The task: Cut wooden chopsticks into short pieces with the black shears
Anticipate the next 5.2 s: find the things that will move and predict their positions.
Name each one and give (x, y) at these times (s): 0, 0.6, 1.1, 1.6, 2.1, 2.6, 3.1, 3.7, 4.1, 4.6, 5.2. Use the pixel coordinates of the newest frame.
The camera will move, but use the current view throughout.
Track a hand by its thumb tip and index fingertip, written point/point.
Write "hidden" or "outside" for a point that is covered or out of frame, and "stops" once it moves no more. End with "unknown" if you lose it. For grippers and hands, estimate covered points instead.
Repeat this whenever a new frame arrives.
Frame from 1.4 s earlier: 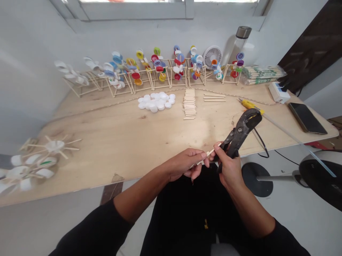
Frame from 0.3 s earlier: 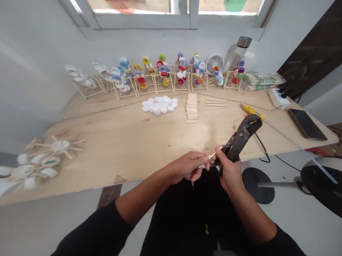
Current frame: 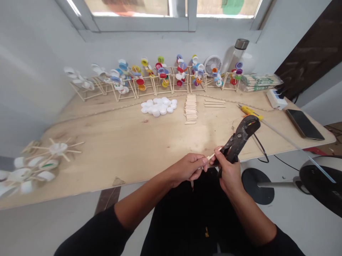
black shears: (239, 142) (219, 170) (211, 171) (209, 170) (209, 168) (208, 166) (208, 166) (206, 168) stops
wooden chopstick: (211, 157) (205, 147) (209, 151) (211, 154) (210, 151) (206, 150) (203, 153) stops
short wooden stick piece: hidden hidden hidden hidden hidden hidden hidden (190, 164) (188, 161) (186, 157) (191, 169)
left hand: (210, 159)/(207, 172) (199, 154)/(195, 166) (201, 156)/(195, 168) (201, 158)/(197, 168) (203, 154)/(198, 166) (199, 154)/(195, 164) (189, 146)/(190, 154) (195, 157)/(197, 160) (195, 158)/(195, 160) (197, 155)/(197, 165) (194, 158)/(194, 161)
right hand: (215, 150)/(216, 150) (212, 188)/(210, 184) (207, 188)/(205, 181) (208, 183)/(207, 178) (208, 182)/(206, 180) (205, 179)/(207, 183) (203, 180)/(206, 187) (201, 182)/(204, 188) (202, 182)/(204, 188) (202, 184)/(204, 187) (201, 180)/(204, 188)

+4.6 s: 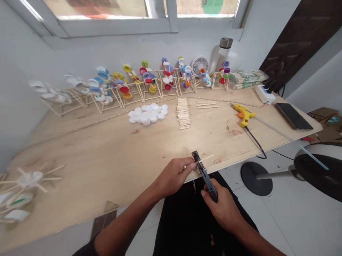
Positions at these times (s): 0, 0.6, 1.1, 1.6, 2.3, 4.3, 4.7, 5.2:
black shears: (205, 176) (205, 176) (206, 176) (208, 181) (208, 185) hidden (203, 179) (204, 172)
wooden chopstick: (202, 161) (202, 160) (202, 161) (205, 166) (209, 170) (196, 160) (199, 162) (200, 157)
short wooden stick piece: (185, 167) (191, 179) (193, 181) (193, 182) (187, 174) (187, 179) (181, 169) (187, 172)
left hand: (196, 164)/(197, 174) (193, 166)/(193, 169) (193, 167)/(194, 167) (196, 173)/(197, 175) (203, 173)/(202, 187) (186, 167)/(190, 168) (193, 166)/(195, 178) (191, 163)/(192, 169)
right hand: (204, 192)/(207, 195) (203, 188)/(207, 196) (204, 190)/(204, 195) (209, 198)/(211, 201) (209, 198)/(214, 206) unknown

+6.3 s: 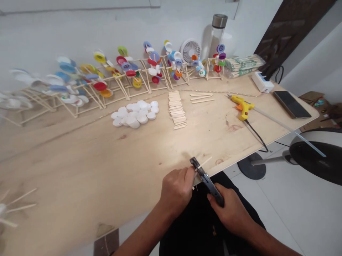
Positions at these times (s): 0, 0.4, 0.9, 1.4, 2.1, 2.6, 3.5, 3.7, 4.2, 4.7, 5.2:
black shears: (207, 182) (207, 181) (210, 186) (213, 188) (210, 184) (208, 182) (209, 184) (209, 184) (210, 183) (210, 185) (211, 182)
wooden chopstick: (201, 166) (202, 166) (205, 172) (213, 176) (206, 169) (203, 167) (205, 170) (205, 171) (205, 169) (207, 172) (207, 168)
short wooden stick piece: (193, 188) (194, 188) (194, 192) (188, 181) (191, 183) (188, 180) (195, 189) (195, 189) (194, 185) (188, 176) (195, 185)
left hand: (193, 173)/(193, 177) (192, 174)/(194, 173) (195, 183)/(197, 183) (206, 180)/(207, 196) (200, 175)/(202, 183) (196, 174)/(198, 181) (195, 178)/(196, 182) (196, 180)/(198, 185) (200, 177)/(202, 183) (203, 175)/(203, 192) (198, 177)/(199, 182)
right hand: (210, 196)/(216, 204) (208, 196)/(212, 201) (212, 207)/(215, 210) (216, 204)/(221, 210) (211, 200)/(216, 205) (208, 197)/(216, 205) (210, 202)/(216, 209) (211, 203)/(216, 208) (211, 199)/(216, 206) stops

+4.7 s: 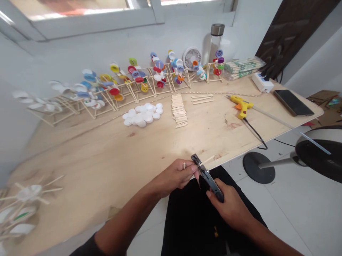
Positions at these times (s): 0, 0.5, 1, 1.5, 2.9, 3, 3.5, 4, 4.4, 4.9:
black shears: (208, 178) (208, 175) (208, 177) (207, 177) (227, 163) (226, 152) (217, 131) stops
short wooden stick piece: (184, 166) (192, 176) (186, 168) (183, 166) hidden hidden hidden hidden hidden hidden
left hand: (198, 165)/(198, 180) (195, 168)/(196, 174) (197, 166)/(199, 177) (198, 165)/(198, 181) (195, 145)/(194, 144) (189, 137)/(187, 136) (181, 122)/(180, 121) (182, 119)/(179, 117) (182, 117)/(179, 115) (186, 133)/(183, 129)
right hand: (210, 194)/(215, 198) (210, 192)/(213, 196) (210, 192)/(215, 199) (210, 193)/(214, 197) (217, 178)/(216, 181) (217, 169)/(215, 172) (208, 140)/(207, 143) stops

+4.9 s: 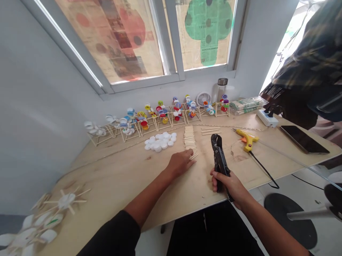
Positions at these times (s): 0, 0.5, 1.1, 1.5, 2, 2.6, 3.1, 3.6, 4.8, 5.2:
black shears: (220, 161) (221, 163) (220, 164) (220, 163) (220, 163) (221, 163) (221, 163) (221, 162) (222, 152) (221, 153)
left hand: (193, 161)/(191, 158) (190, 153)/(190, 153) (191, 148)/(190, 143) unknown
right hand: (211, 171)/(211, 175) (211, 171)/(211, 175) (211, 170)/(210, 174) (211, 170)/(209, 174) (211, 169)/(210, 174) (212, 170)/(211, 173) (212, 171)/(211, 174) (213, 171)/(211, 173) (225, 159)/(226, 146) (224, 159)/(225, 147)

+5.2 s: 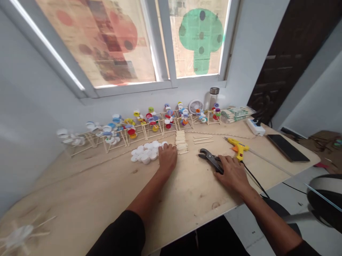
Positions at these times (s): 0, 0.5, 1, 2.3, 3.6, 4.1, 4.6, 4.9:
black shears: (215, 163) (216, 164) (215, 169) (212, 171) stops
plastic pack of chopsticks: (237, 113) (237, 113) (237, 113) (237, 113) (235, 112) (239, 106) (246, 95) (233, 142)
left hand: (175, 151)/(177, 152) (172, 156)/(175, 157) (175, 155)/(177, 157) (203, 174)/(205, 178) unknown
right hand: (218, 171)/(219, 158) (219, 173)/(219, 160) (215, 178)/(218, 162) (232, 148)/(232, 142) (236, 111)/(237, 113) unknown

